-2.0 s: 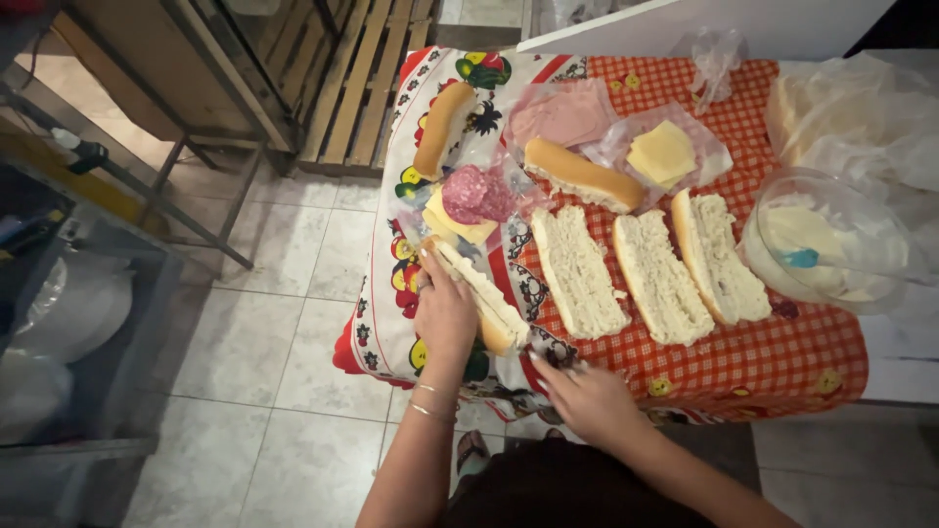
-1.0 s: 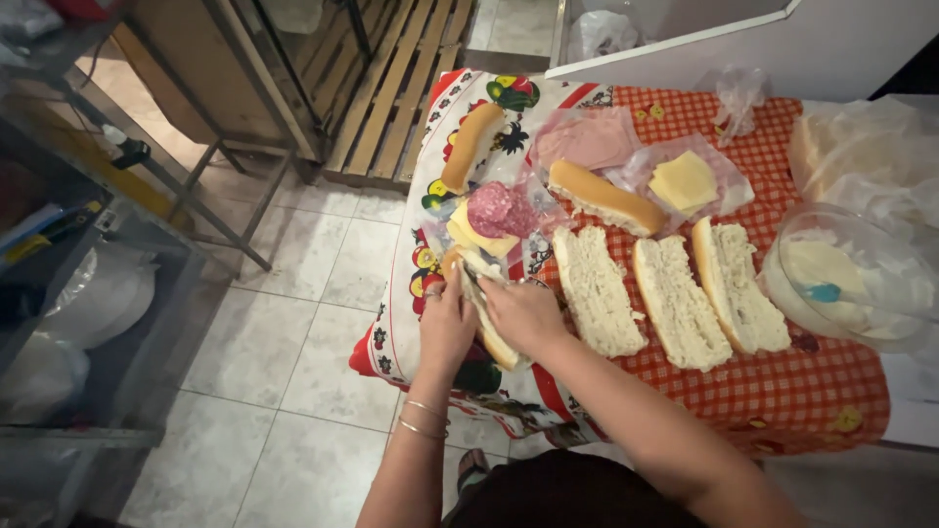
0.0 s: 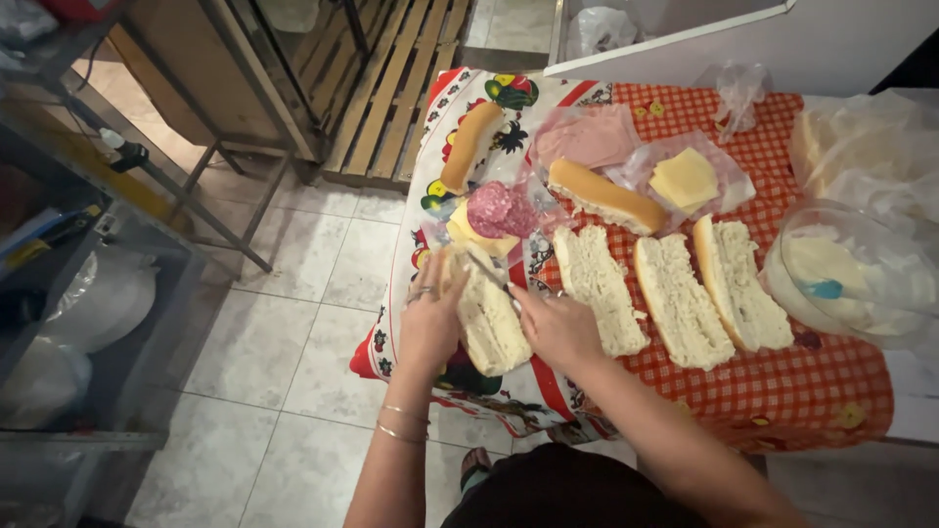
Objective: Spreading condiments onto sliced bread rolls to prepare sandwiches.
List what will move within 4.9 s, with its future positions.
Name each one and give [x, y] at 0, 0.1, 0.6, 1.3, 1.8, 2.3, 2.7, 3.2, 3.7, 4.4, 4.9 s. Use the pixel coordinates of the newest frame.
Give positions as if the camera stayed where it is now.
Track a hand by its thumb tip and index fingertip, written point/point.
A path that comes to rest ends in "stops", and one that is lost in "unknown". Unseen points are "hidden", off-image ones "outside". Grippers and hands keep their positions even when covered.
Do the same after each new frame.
split bread roll: [486, 311] [488, 310] [485, 312] [477, 306] [474, 313] [478, 312] [475, 313] [464, 313] stops
black-handled knife: [499, 283] [504, 284] [490, 283] [474, 296] [503, 295] [507, 277] [511, 300] stops
teal silicone spatula: [848, 293] [848, 293] [848, 293] [848, 293] [848, 293] [848, 293] [848, 293] [851, 294] [885, 258] [864, 312] [887, 285]
left hand: [451, 300]/[468, 269] [450, 301]/[462, 276] [460, 301]/[463, 265] [464, 306]/[449, 272] [449, 311]/[436, 279] [472, 323]/[458, 286] [475, 327]/[473, 293] [655, 377]/[663, 354] [667, 349]/[669, 317] [768, 354]/[781, 329] [750, 353]/[750, 351]
right hand: [520, 310]/[507, 289] [526, 309]/[514, 290] [511, 309]/[498, 290] [486, 322]/[483, 304] [517, 323]/[506, 301] [519, 295]/[508, 271] [648, 311]/[639, 280] [894, 321]/[900, 316] [928, 273]/[924, 283] [874, 330]/[877, 313] [905, 322]/[899, 301]

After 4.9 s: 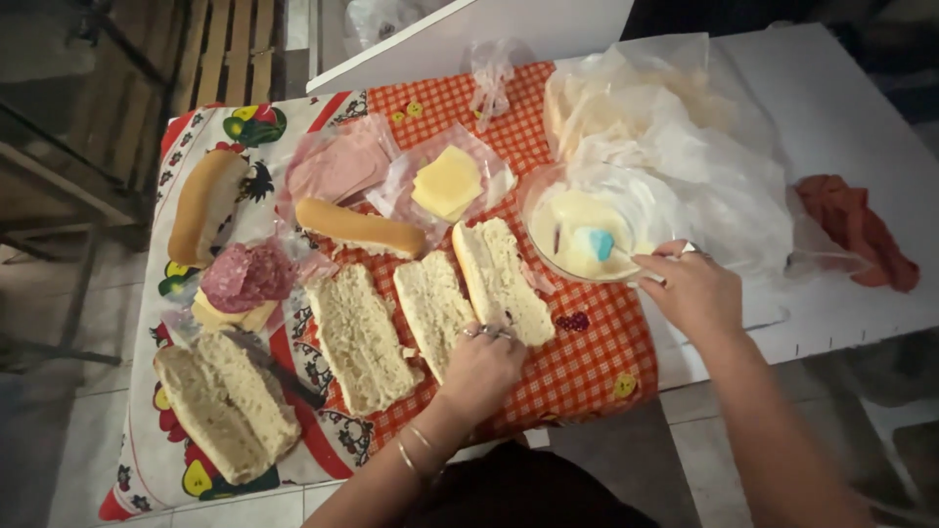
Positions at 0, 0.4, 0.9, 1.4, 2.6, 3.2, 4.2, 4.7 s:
teal silicone spatula: [619, 254] [621, 248] [635, 235] [633, 233] [599, 254] [607, 235] [540, 344] [611, 246]
small pinkish plastic scrap: [537, 279] [545, 284] [543, 284] [548, 278] [511, 178] stops
left hand: [515, 359]/[516, 357] [535, 283]/[526, 283] [524, 275]/[524, 277] [529, 288]/[530, 280] [509, 362]/[521, 331] [490, 377]/[497, 339] [501, 354]/[487, 345] [506, 359]/[483, 339]
right hand: [641, 286]/[633, 266] [644, 283]/[640, 262] [657, 271]/[649, 250] [655, 268]/[646, 249] [644, 266]/[622, 253] [643, 259]/[628, 251] [608, 372]/[568, 352] [643, 251]/[634, 249]

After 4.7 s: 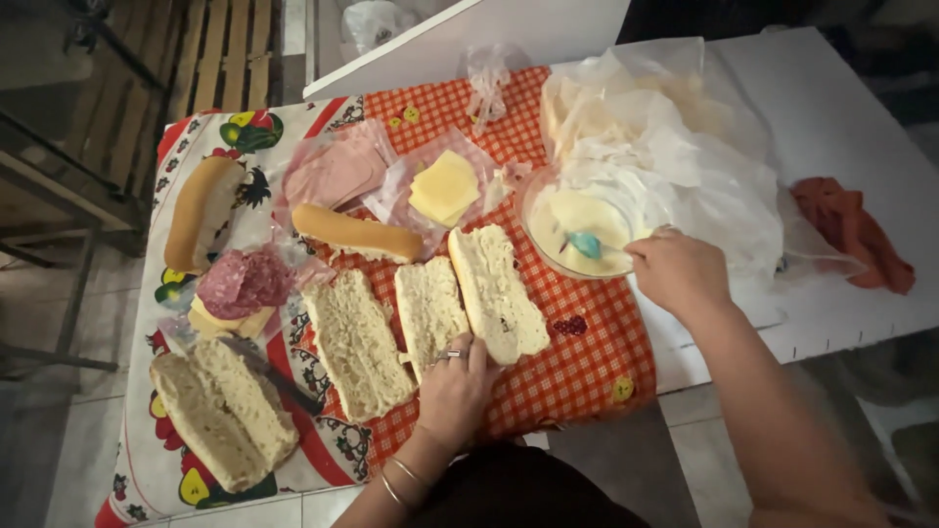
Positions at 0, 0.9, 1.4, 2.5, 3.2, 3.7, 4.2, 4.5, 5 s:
teal silicone spatula: [606, 249] [564, 260] [519, 262] [553, 360] [576, 252] [572, 295] [555, 326] [558, 366] [594, 371]
right hand: [638, 254]/[629, 252] [600, 290]/[586, 277] [549, 296]/[530, 269] [615, 383]/[572, 368] [601, 260]/[596, 257] [610, 323]/[605, 307] [600, 351]/[587, 339] [602, 385]/[587, 372] [642, 390]/[620, 383]

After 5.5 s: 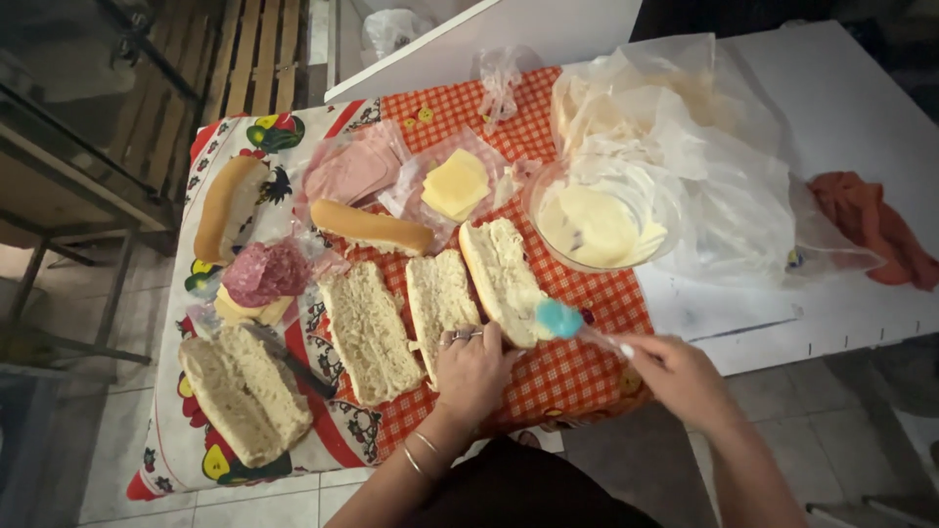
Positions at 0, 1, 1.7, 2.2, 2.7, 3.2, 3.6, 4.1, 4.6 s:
teal silicone spatula: [585, 331] [508, 247] [604, 214] [585, 247] [585, 241] [461, 284] [479, 367] [483, 334] [609, 227]
left hand: [521, 361]/[495, 346] [519, 355]/[488, 300] [532, 345]/[498, 292] [500, 369]/[460, 323] [472, 396]/[423, 349] [443, 388]/[422, 361] [441, 380]/[400, 350] [438, 386]/[405, 350] [432, 381]/[406, 351]
right hand: [629, 356]/[617, 345] [527, 265]/[521, 260] [622, 223]/[627, 222] [623, 246]/[609, 247] [616, 258]/[604, 260] [491, 299]/[478, 282] [521, 382]/[505, 368] [522, 346]/[500, 328] [638, 232]/[632, 232]

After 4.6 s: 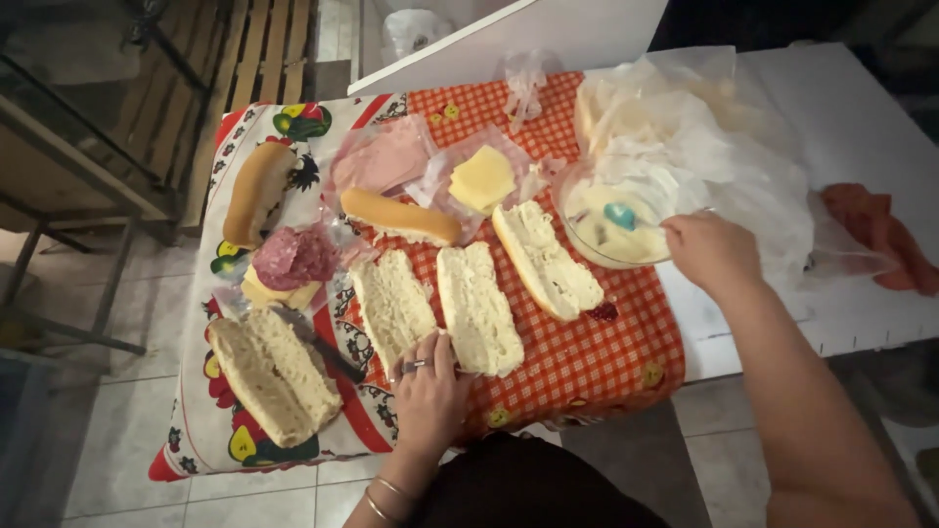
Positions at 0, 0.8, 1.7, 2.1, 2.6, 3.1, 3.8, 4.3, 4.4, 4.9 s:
teal silicone spatula: [643, 223] [624, 238] [515, 296] [543, 361] [557, 360] [545, 352] [500, 291] [525, 286] [512, 272] [631, 220]
left hand: [468, 367]/[445, 336] [493, 371]/[451, 337] [485, 370]/[452, 337] [484, 372]/[451, 336] [482, 369]/[450, 336] [481, 369]/[452, 336] [483, 364]/[454, 337] [489, 366]/[451, 338] [488, 368]/[452, 336] [493, 354]/[458, 326]
right hand: [674, 228]/[664, 229] [652, 250]/[639, 258] [556, 311]/[539, 299] [592, 375]/[568, 367] [606, 372]/[588, 363] [587, 359]/[567, 357] [530, 308]/[510, 294] [565, 295]/[548, 297] [549, 289]/[518, 268] [669, 240]/[653, 233]

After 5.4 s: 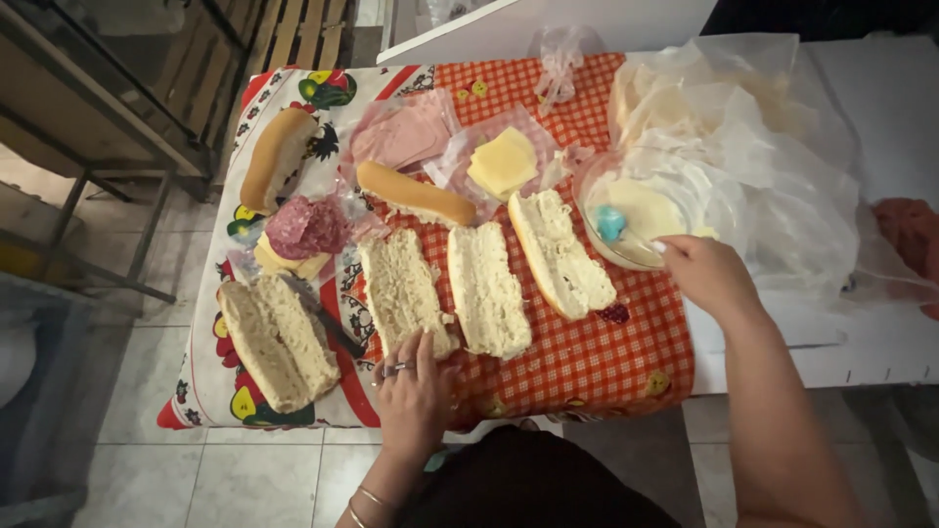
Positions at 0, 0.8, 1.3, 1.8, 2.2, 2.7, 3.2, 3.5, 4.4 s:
teal silicone spatula: [632, 236] [553, 322] [538, 334] [683, 228] [644, 255] [660, 243] [618, 235] [449, 277] [465, 342]
left hand: [445, 363]/[430, 333] [468, 371]/[443, 341] [460, 369]/[437, 339] [436, 367]/[389, 330] [431, 372]/[387, 333] [418, 374]/[384, 333] [424, 372]/[380, 327] [423, 373]/[378, 331] [417, 369]/[377, 329]
right hand: [672, 249]/[654, 244] [602, 349]/[580, 326] [576, 360]/[554, 338] [715, 249]/[707, 239] [676, 259]/[671, 264] [681, 257]/[676, 270] [648, 258]/[643, 256] [485, 290]/[477, 290] [507, 358]/[488, 346]

